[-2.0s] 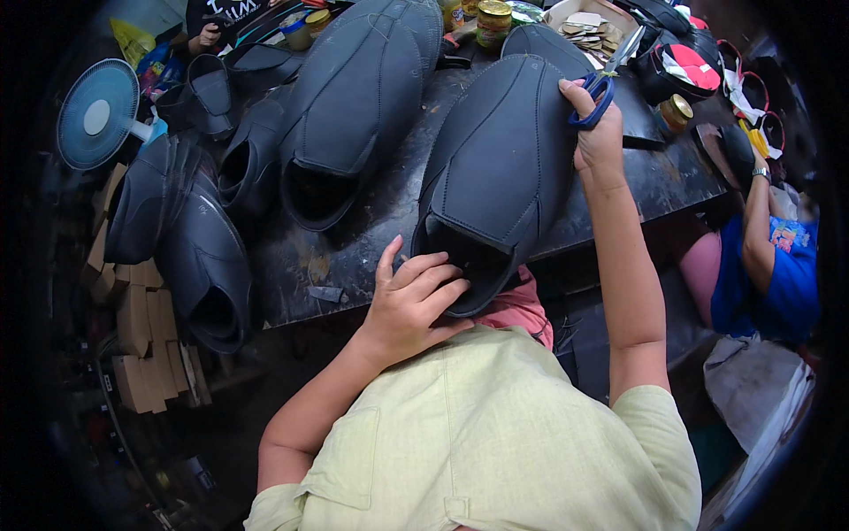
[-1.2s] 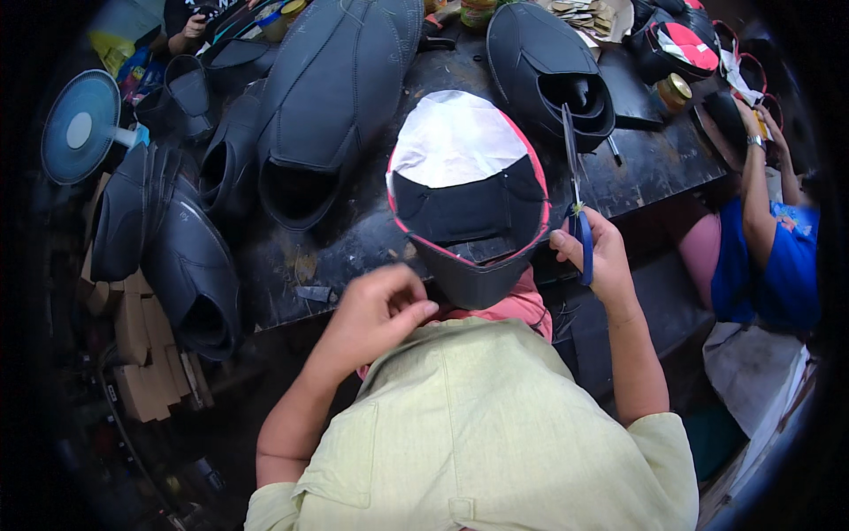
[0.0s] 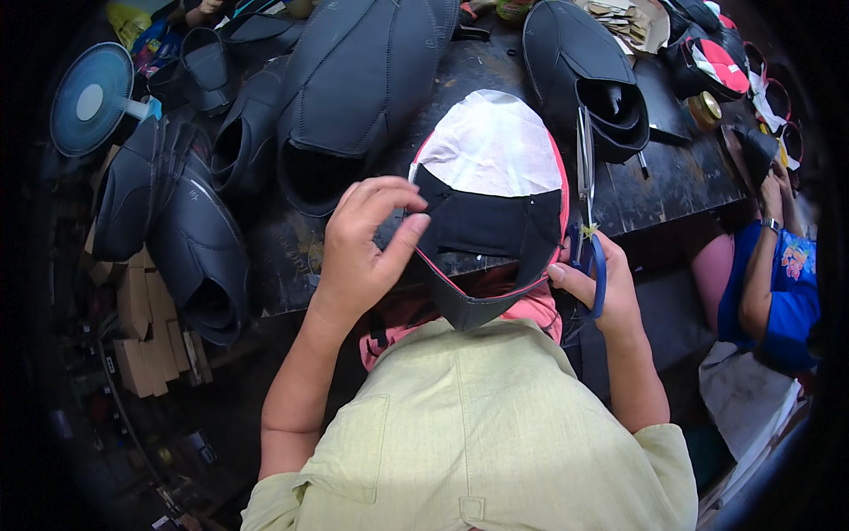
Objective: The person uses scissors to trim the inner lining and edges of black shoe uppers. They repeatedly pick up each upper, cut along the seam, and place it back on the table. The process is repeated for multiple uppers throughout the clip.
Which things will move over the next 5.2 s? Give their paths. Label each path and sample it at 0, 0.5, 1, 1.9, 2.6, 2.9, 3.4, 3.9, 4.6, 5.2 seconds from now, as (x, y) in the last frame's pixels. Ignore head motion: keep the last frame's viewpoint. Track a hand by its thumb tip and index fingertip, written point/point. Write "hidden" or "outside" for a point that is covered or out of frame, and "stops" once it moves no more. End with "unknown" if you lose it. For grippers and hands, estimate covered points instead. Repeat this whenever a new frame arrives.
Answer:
blue-handled scissors: (588, 228) (569, 248) (550, 300) (546, 289) (596, 311) (594, 296) (595, 290) (568, 259) (574, 256) (570, 269)
black shoe upper with white lining: (488, 210) (481, 209) (471, 206) (471, 204) (492, 221) (493, 229) stops
left hand: (425, 226)/(418, 209) (504, 277)/(489, 262) (489, 238)/(481, 225) (496, 251)/(498, 222) (553, 274)/(554, 260) (518, 224)/(526, 207) (514, 231)/(524, 224) (524, 221)/(525, 214) (522, 219)/(522, 215) (375, 285)/(374, 269)
right hand: (549, 269)/(556, 249) (538, 286)/(549, 278) (563, 312)/(551, 347) (547, 298)/(545, 329) (599, 335)/(610, 318) (590, 308)/(602, 289) (593, 303)/(606, 285) (589, 300)/(601, 267) (593, 287)/(594, 265) (575, 314)/(579, 290)

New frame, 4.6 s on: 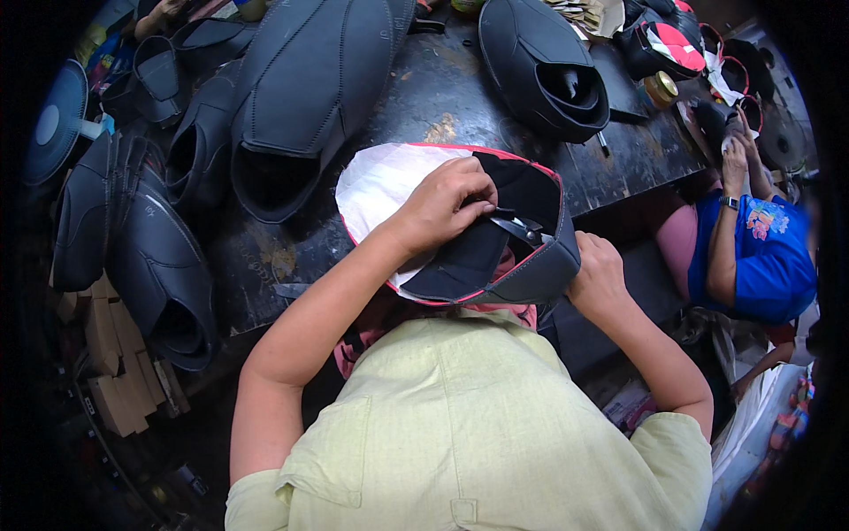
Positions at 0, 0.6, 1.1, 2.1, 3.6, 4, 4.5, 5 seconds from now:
blue-handled scissors: (541, 239) (538, 252) (524, 264) (486, 291) (494, 262) (498, 269) (502, 236) (497, 224)
black shoe upper with white lining: (459, 223) (456, 222) (479, 198) (463, 197) (450, 199) (449, 199) (458, 186) (456, 183)
left hand: (487, 206)/(487, 202) (345, 288)/(342, 271) (421, 198)/(388, 126) (438, 212)/(448, 199) (424, 237)/(435, 225) (421, 235)/(432, 224) (416, 199)/(415, 188) (413, 192)/(415, 182)
right hand: (563, 267)/(563, 245) (549, 295)/(549, 271) (528, 300)/(527, 285) (506, 324)/(501, 315) (521, 301)/(517, 314) (509, 293)/(505, 302) (527, 271)/(533, 246) (523, 250)/(526, 237)

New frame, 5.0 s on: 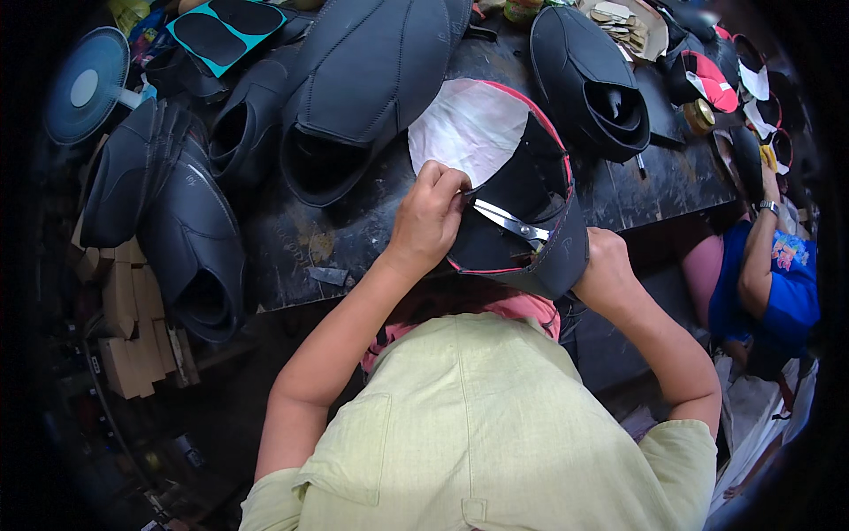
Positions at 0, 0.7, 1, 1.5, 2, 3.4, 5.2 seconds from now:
blue-handled scissors: (533, 234) (581, 219) (664, 226) (634, 174) (614, 271) (592, 319) (580, 185)
black shoe upper with white lining: (499, 189) (530, 179) (488, 41) (513, 200) (494, 189) (496, 256) (494, 224)
left hand: (456, 193)/(459, 184) (472, 232)/(481, 202) (431, 116)/(424, 70) (517, 219)/(457, 123) (430, 189)/(449, 159) (501, 245)/(455, 188) (512, 202)/(489, 166)
right hand: (556, 262)/(560, 248) (593, 281)/(590, 254) (633, 240)/(633, 236) (613, 164)/(593, 164) (586, 299)/(592, 287) (551, 341)/(542, 307) (604, 263)/(604, 235)

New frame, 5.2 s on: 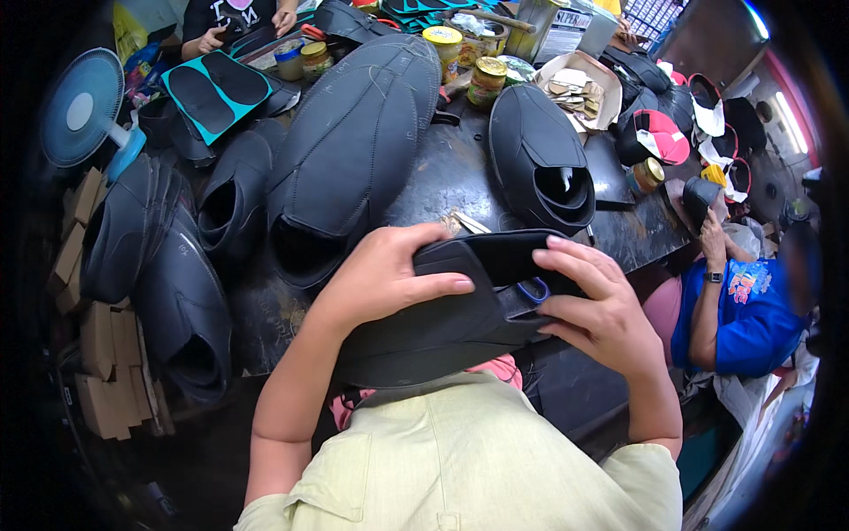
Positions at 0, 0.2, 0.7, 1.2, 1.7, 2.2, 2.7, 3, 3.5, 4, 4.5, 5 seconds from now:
blue-handled scissors: (517, 276) (517, 276) (517, 276) (517, 276) (515, 258) (515, 285) (528, 240) (521, 267) (547, 325) (530, 308) (521, 298) (524, 306)
black shoe upper with white lining: (451, 308) (536, 270) (542, 159) (546, 165) stops
black shoe upper with white lining: (353, 153) (353, 153) (353, 153) (356, 154) (389, 276) (390, 300) (389, 311) (385, 323) (395, 325) (393, 331) stops
left hand: (467, 289)/(448, 255) (447, 248)/(418, 173) (306, 245)/(303, 235) (367, 118)/(337, 83) (403, 195)/(402, 184) (403, 221)/(411, 190) (402, 237)/(427, 231) (434, 271)/(471, 242) (440, 287)/(474, 216) (430, 304)/(449, 211) (419, 310)/(430, 221) (423, 307)/(435, 213)
right hand: (549, 332)/(547, 309) (632, 300)/(655, 283) (555, 212)/(561, 195) (545, 283)/(548, 268) (534, 288)/(539, 264) (494, 322)/(498, 310) (462, 281)/(477, 262) (461, 302)/(475, 282) (552, 367)/(532, 350) (532, 340)/(534, 332) (529, 324)/(550, 288) (525, 317)/(553, 296)

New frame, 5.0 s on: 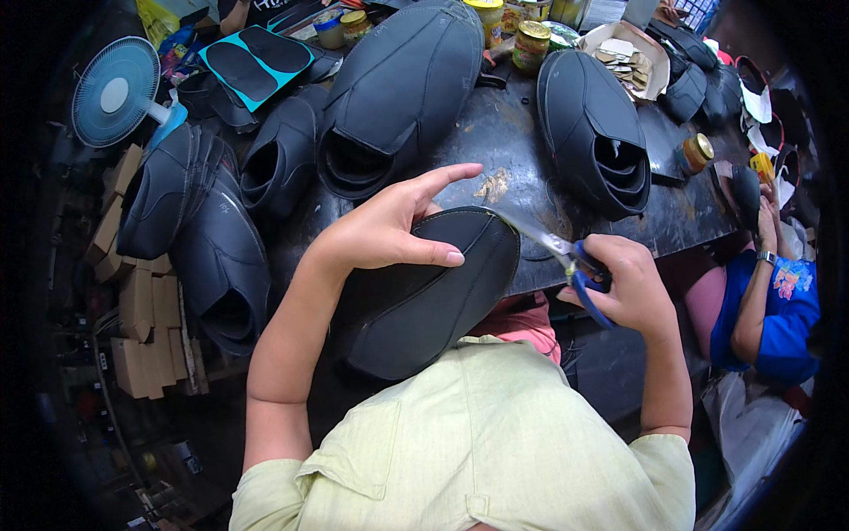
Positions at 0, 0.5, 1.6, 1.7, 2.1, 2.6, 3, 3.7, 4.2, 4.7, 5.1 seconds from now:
blue-handled scissors: (565, 255) (597, 210) (574, 300) (585, 278) (582, 289) (558, 325) (579, 262) (582, 268) (560, 308) (559, 335) (558, 328)
black shoe upper with white lining: (427, 292) (453, 174) (498, 220) (473, 227) (466, 237) (475, 240) (463, 242) (471, 251) (491, 244) (481, 259) (479, 261)
left hand: (463, 264)/(479, 169) (357, 90)/(355, 68) (424, 228)/(410, 174) (401, 223)/(406, 176) (452, 294)/(464, 267) (490, 162)/(494, 155) (448, 282)/(455, 274) (479, 154)/(479, 145) (490, 261)/(483, 261) (503, 293)/(482, 273) (490, 281)/(482, 279)
right hand: (568, 285)/(598, 265) (566, 253)/(555, 218) (538, 299)/(539, 295) (559, 303)/(565, 303) (562, 329)/(566, 325) (553, 363)/(568, 348) (572, 289)/(597, 287) (567, 291)/(576, 298) (556, 326)/(558, 346) (559, 356)/(561, 376) (569, 339)/(561, 371)

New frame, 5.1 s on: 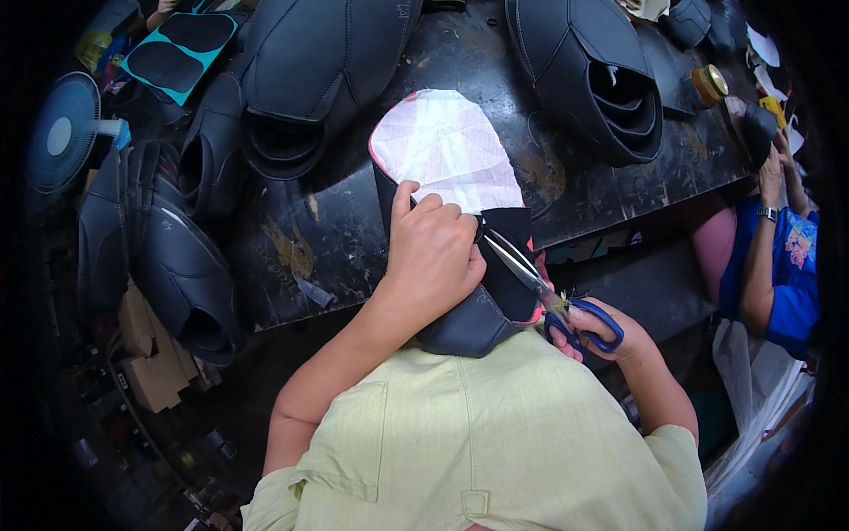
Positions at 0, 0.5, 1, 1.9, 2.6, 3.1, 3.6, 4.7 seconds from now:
blue-handled scissors: (553, 301) (551, 289) (551, 291) (605, 278) (604, 277) (567, 236) (567, 231) (554, 222)
black shoe upper with white lining: (454, 223) (452, 223) (447, 224) (489, 222) stops
left hand: (469, 245)/(460, 245) (466, 245)/(459, 247) (439, 252)/(443, 218) (520, 218)/(528, 196) (508, 223)/(523, 215) (514, 209)/(515, 200) (514, 208)/(514, 199) (503, 184)/(500, 182)
right hand: (566, 311)/(560, 343) (564, 290)/(558, 332) (547, 314)/(563, 321) (601, 291)/(613, 268) (600, 281)/(612, 257) (598, 278)/(608, 250) (601, 269)/(607, 254) (595, 258)/(599, 250)

